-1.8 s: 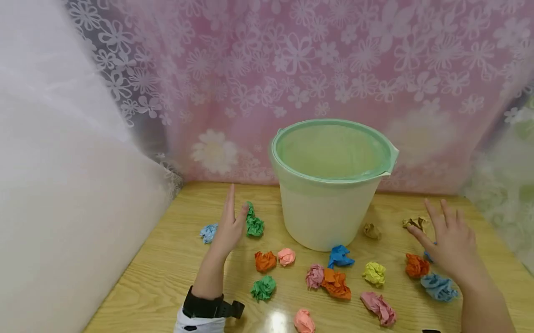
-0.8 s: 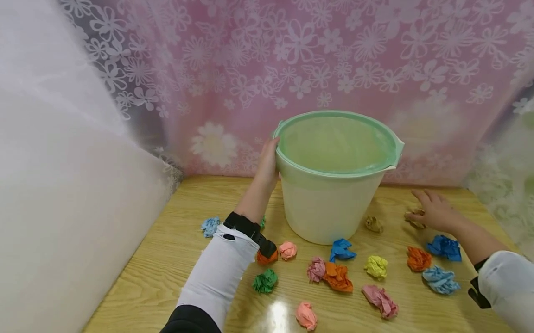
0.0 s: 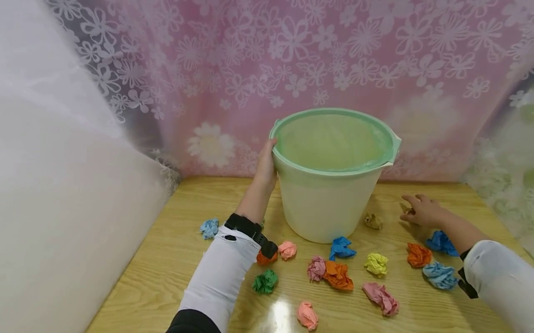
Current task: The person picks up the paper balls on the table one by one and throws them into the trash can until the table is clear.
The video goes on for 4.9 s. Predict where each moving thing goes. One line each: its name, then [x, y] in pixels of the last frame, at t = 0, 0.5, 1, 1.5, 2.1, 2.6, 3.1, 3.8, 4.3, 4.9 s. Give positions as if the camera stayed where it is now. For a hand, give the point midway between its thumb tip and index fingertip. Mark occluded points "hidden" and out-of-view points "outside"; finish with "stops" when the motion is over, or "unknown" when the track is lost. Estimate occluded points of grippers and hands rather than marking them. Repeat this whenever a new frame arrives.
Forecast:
tan paper ball: [409, 212] [408, 211] [406, 215] [410, 208] [434, 151] [422, 111] [375, 107] [346, 129] hidden hidden
right hand: [403, 207] [404, 214] [403, 222] [408, 212] [426, 149] [418, 104] [371, 100] [333, 118] [372, 107] [423, 160]

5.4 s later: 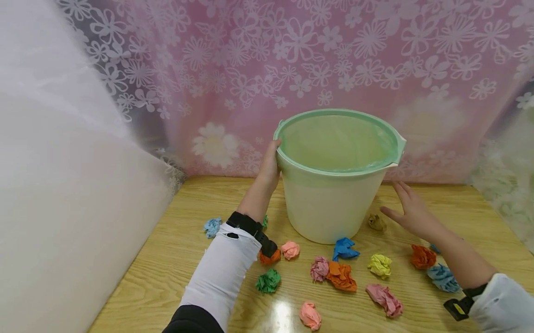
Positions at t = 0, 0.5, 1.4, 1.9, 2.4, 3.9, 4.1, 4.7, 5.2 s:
tan paper ball: [376, 223] [376, 223] [382, 229] [381, 229] [392, 220] [393, 113] [372, 119] [339, 154] hidden
right hand: [390, 193] [375, 213] [377, 232] [379, 232] [390, 224] [384, 115] [365, 120] [342, 127] [374, 118]

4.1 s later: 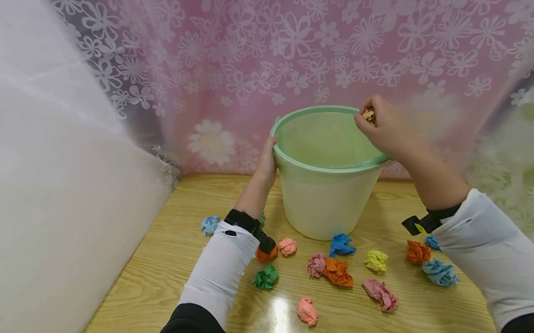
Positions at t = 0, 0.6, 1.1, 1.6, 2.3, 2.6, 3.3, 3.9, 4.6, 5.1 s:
tan paper ball: [369, 116] [336, 152] hidden hidden hidden hidden hidden hidden hidden hidden
dark blue paper ball: [432, 242] [432, 242] [432, 242] [432, 242] [432, 242] [432, 242] [439, 240] [431, 241] [435, 240] [439, 227]
right hand: [362, 117] [339, 124] [371, 115] [421, 141] [451, 188] [442, 209] [430, 231] [423, 238] [433, 238] [434, 227]

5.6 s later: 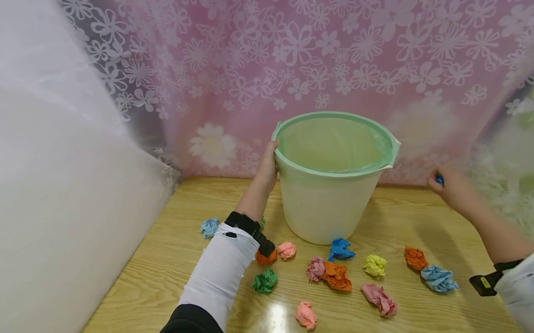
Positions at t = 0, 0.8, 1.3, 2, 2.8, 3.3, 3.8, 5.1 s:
dark blue paper ball: [440, 180] [394, 110] [354, 126] hidden hidden hidden hidden hidden
light blue paper ball: [439, 279] [439, 279] [439, 279] [439, 279] [439, 279] [439, 279] [439, 279] [424, 267]
right hand: [434, 180] [385, 109] [347, 126] [348, 128] [420, 163] [426, 213] [416, 251] [414, 259]

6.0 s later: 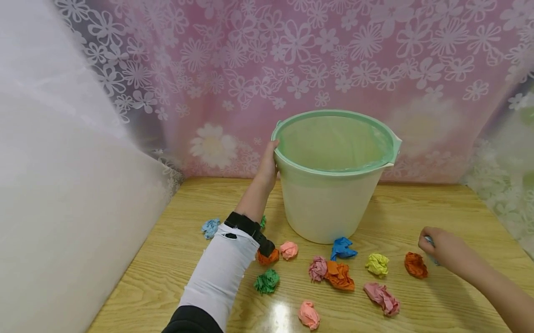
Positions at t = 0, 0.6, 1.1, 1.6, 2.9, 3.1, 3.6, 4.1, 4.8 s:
light blue paper ball: [431, 244] [439, 210] [444, 154] [403, 122] [328, 158] hidden hidden hidden hidden
right hand: [422, 242] [432, 204] [437, 147] [407, 108] [341, 113] [353, 111] [422, 126] [430, 169] [402, 226]

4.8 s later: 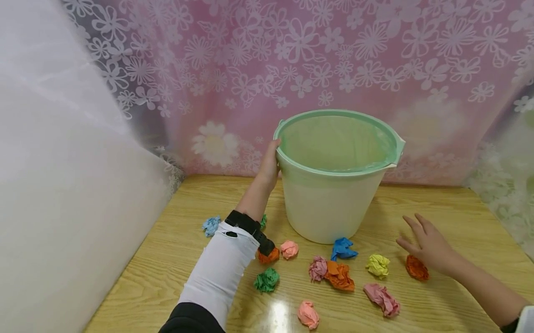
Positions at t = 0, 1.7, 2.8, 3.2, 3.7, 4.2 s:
orange paper ball: [416, 267] hidden [431, 157] [395, 132] hidden hidden

